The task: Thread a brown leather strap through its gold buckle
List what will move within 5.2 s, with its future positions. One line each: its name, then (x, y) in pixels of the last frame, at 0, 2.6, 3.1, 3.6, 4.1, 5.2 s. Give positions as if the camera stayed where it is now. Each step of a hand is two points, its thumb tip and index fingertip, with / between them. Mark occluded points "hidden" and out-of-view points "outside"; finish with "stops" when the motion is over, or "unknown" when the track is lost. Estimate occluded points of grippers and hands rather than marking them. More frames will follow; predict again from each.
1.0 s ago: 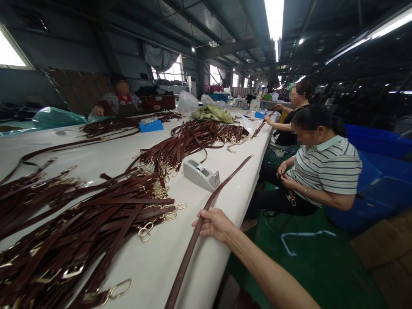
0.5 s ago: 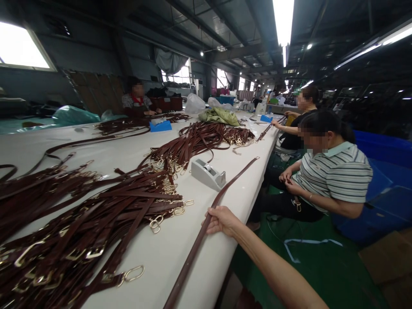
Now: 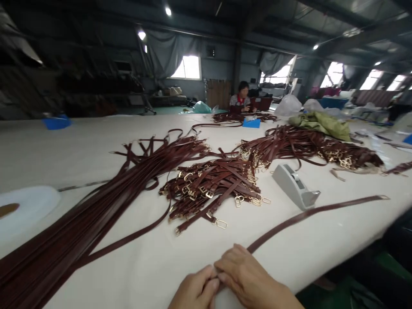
long brown leather strap: (283, 226) hidden hidden (286, 260) (281, 256) (283, 248)
short brown strap with gold buckle: hidden (189, 261) (190, 288) (185, 295) (207, 296) (227, 255)

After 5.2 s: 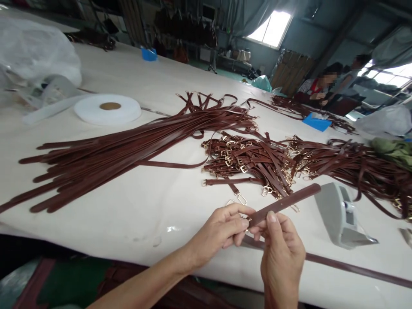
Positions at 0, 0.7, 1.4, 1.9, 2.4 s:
long brown leather strap: (310, 257) (309, 257) (303, 243) (337, 257) (339, 259)
short brown strap with gold buckle: (245, 223) (243, 222) (228, 217) (223, 216) (223, 219)
left hand: (249, 222)/(255, 217) (247, 222)/(249, 217) (246, 227)/(243, 220) (243, 231)/(238, 221) (243, 235)/(239, 223)
right hand: (270, 215)/(267, 220) (269, 218)/(264, 223) (264, 227)/(252, 208) (291, 231)/(281, 247) (269, 228)/(277, 246)

